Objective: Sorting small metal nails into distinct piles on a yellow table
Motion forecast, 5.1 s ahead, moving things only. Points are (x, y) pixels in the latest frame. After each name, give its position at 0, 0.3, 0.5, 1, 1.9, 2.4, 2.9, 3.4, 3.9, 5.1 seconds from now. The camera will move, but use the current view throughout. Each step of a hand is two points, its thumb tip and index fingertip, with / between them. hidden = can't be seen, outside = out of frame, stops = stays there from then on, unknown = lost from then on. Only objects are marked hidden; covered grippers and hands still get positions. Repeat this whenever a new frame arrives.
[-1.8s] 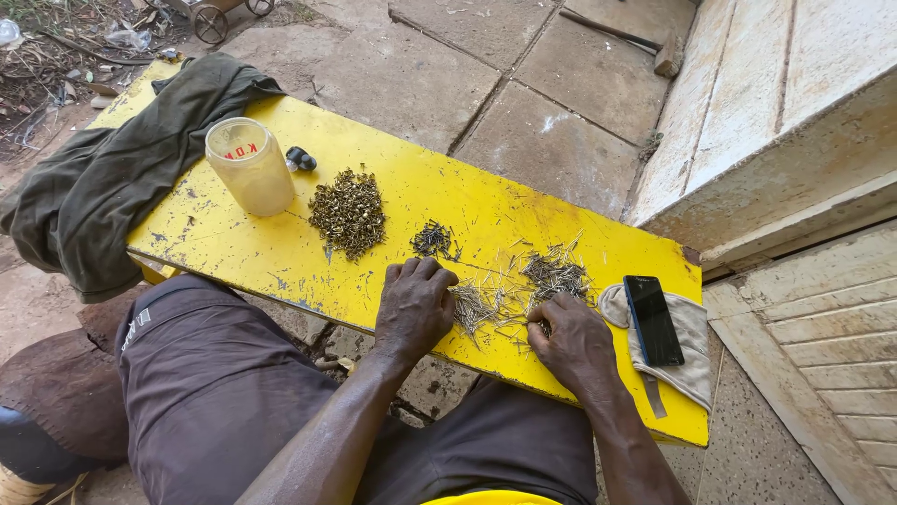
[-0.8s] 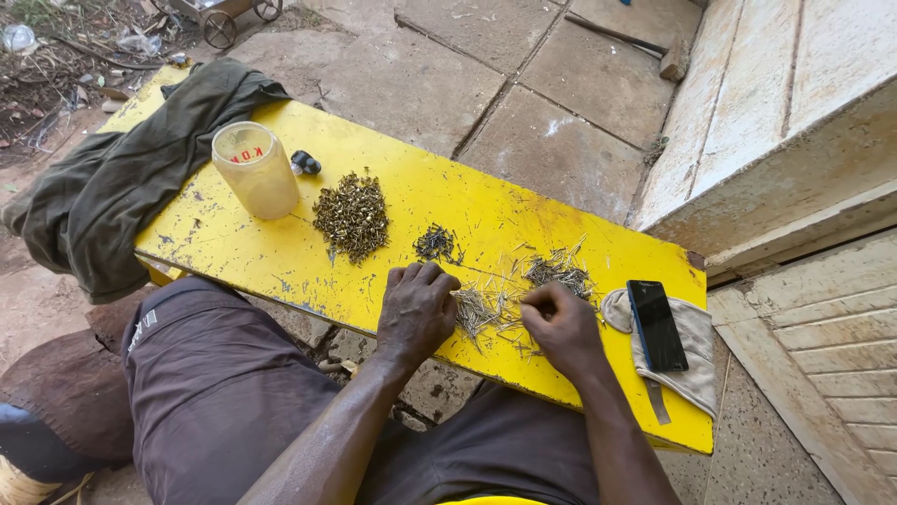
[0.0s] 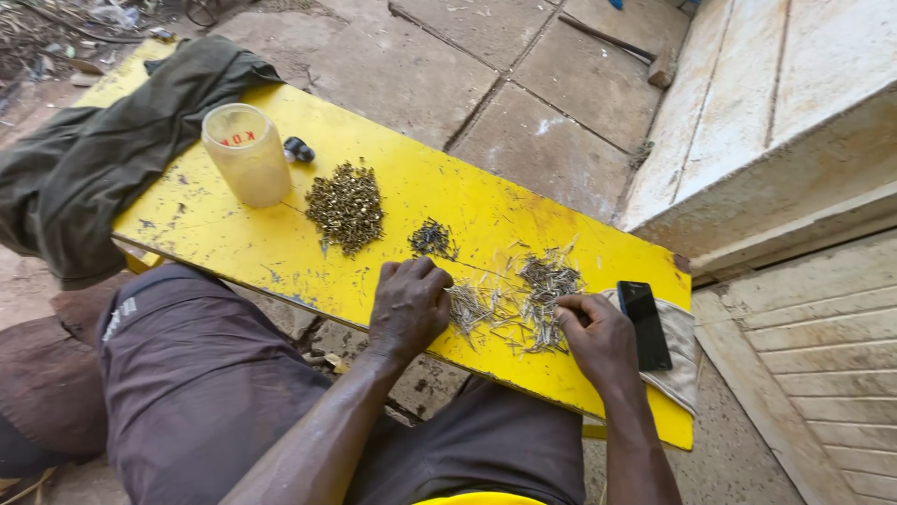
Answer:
right hand: (559, 313)/(558, 303) (547, 315)/(543, 305) (538, 311)/(535, 300) (547, 316)/(544, 306) (548, 298)/(536, 294) (532, 281)/(525, 277) (505, 250)/(496, 243) (546, 318)/(543, 306) (534, 306)/(531, 306) (539, 311)/(533, 302)

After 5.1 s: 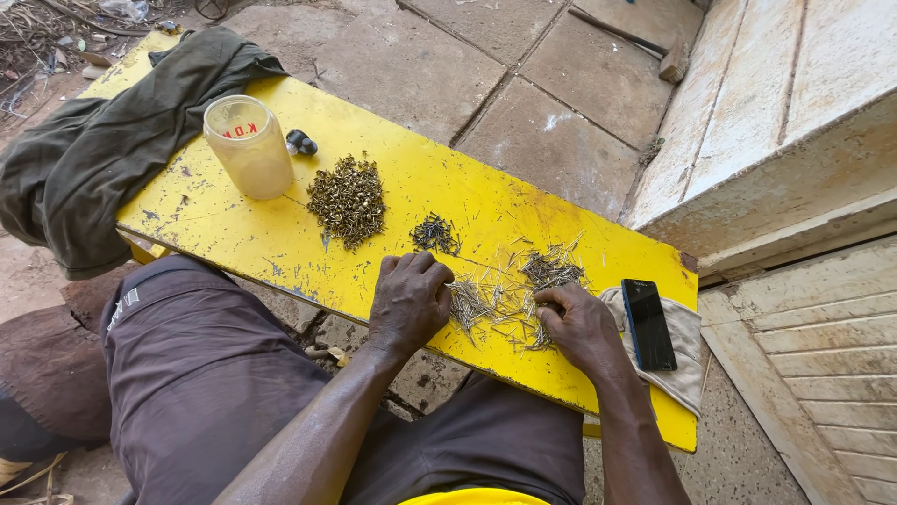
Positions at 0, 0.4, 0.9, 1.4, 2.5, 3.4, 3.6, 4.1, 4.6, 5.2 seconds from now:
small dark nail: hidden (532, 303) (470, 236) hidden hidden hidden hidden hidden hidden hidden
small silver nail: hidden hidden hidden hidden (581, 324) (506, 311) hidden hidden hidden hidden
right hand: (541, 308)/(535, 299) (535, 308)/(532, 301) (473, 239)/(467, 234) (546, 317)/(542, 306) (570, 325)/(568, 314) (504, 314)/(501, 292) (522, 301)/(518, 292) (548, 324)/(545, 314) (550, 322)/(546, 318) (505, 305)/(493, 294)

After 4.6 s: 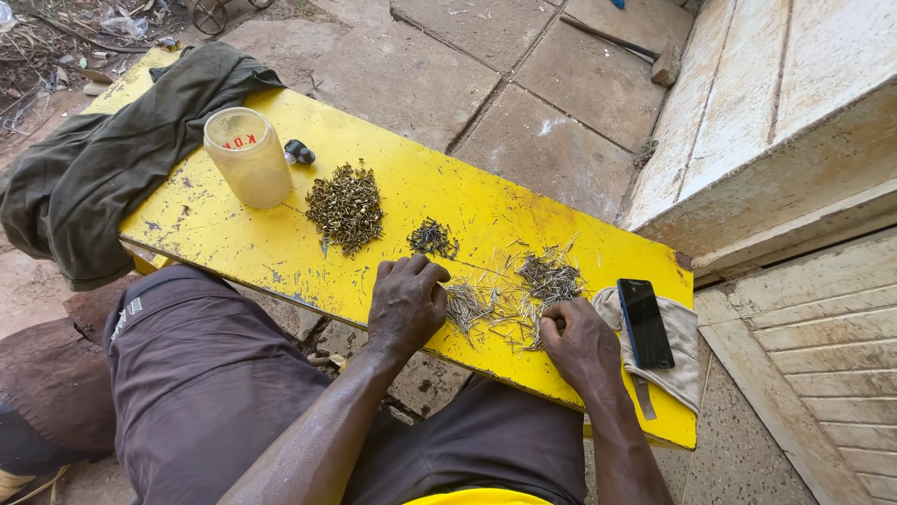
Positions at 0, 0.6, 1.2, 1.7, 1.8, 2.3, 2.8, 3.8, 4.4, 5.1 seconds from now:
left hand: (436, 284)/(445, 283) (435, 282)/(445, 280) (437, 281)/(445, 281) (438, 281)/(445, 282) (440, 283)/(446, 284) (435, 284)/(443, 285) (436, 283)/(444, 285) (437, 284)/(444, 284) (434, 284)/(443, 285) (490, 315)/(504, 311)
right hand: (548, 323)/(544, 319) (502, 307)/(491, 296) (505, 298)/(498, 299) (481, 241)/(474, 236) (523, 260)/(518, 253) (551, 320)/(546, 310) (538, 322)/(526, 312) (573, 333)/(558, 326) (536, 317)/(524, 305) (582, 329)/(581, 317)

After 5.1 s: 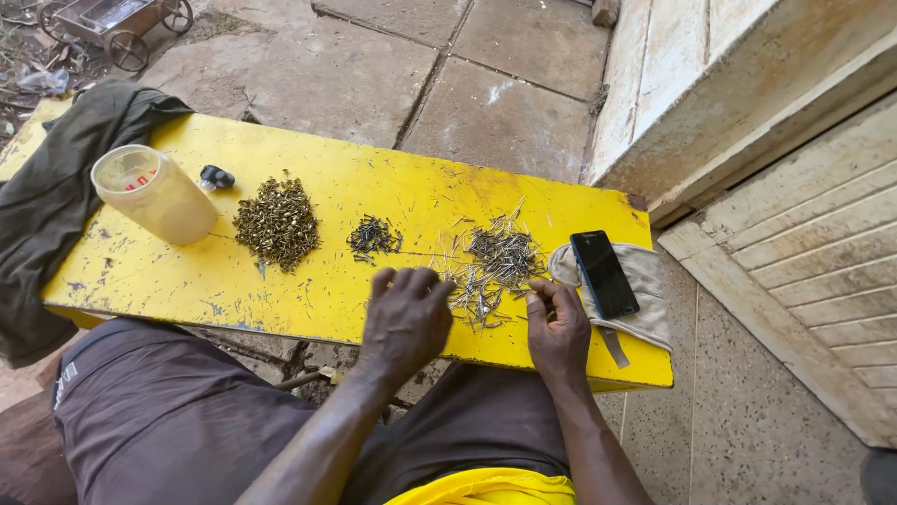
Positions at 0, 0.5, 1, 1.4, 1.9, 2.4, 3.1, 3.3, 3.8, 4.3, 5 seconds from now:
left hand: (439, 299)/(453, 293) (485, 325)/(479, 311) (458, 294)/(454, 295) (471, 295)/(470, 284) (474, 293)/(472, 290) (473, 295)/(479, 287) (478, 289)/(471, 290) (466, 286)/(465, 290) (373, 252)/(370, 251) (363, 251)/(364, 247) (360, 251)/(361, 247)
right hand: (535, 294)/(532, 282) (524, 318)/(519, 313) (527, 314)/(522, 308) (528, 315)/(522, 309) (528, 313)/(522, 307) (527, 313)/(522, 308) (529, 314)/(522, 309) (530, 311)/(524, 306) (402, 245)/(395, 235) (518, 291)/(512, 284) (510, 299)/(508, 291)

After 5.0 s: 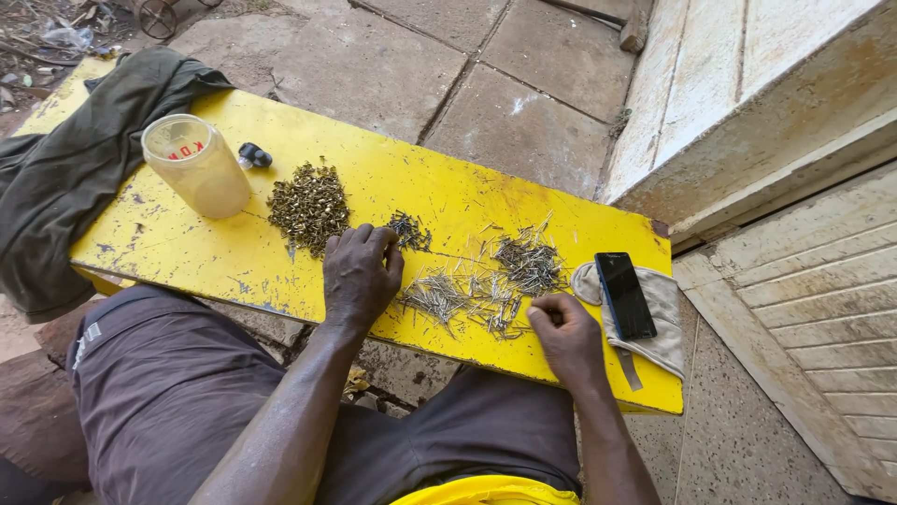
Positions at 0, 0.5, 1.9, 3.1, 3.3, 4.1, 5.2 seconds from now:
right hand: (534, 312)/(532, 304) (538, 305)/(530, 298) (529, 269)/(529, 267) (525, 321)/(517, 312) (533, 323)/(525, 316) (537, 321)/(529, 315) (530, 306)/(515, 299)

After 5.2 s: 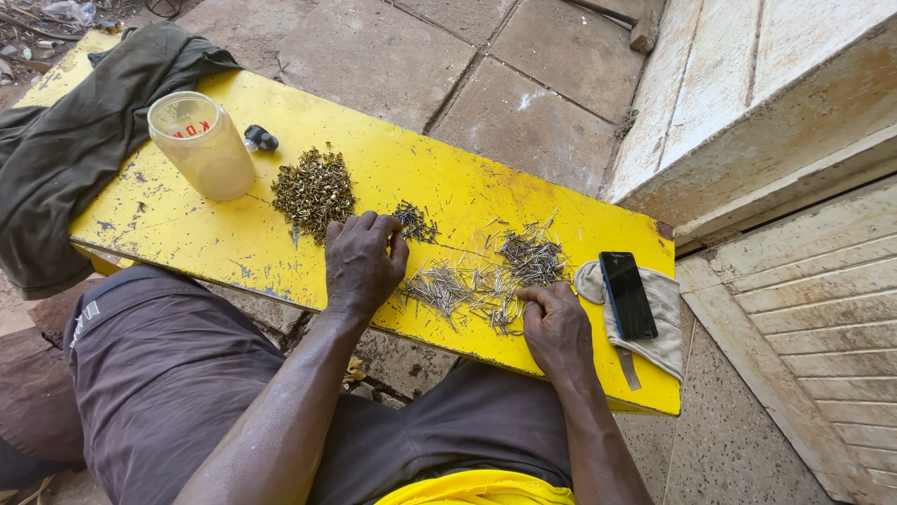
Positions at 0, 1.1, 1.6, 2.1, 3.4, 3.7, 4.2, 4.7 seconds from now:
right hand: (534, 303)/(519, 295) (541, 307)/(534, 302) (553, 310)/(548, 303) (542, 310)/(544, 314) (528, 303)/(523, 302) (526, 304)/(520, 301) (523, 304)/(522, 300) (542, 304)/(541, 299)

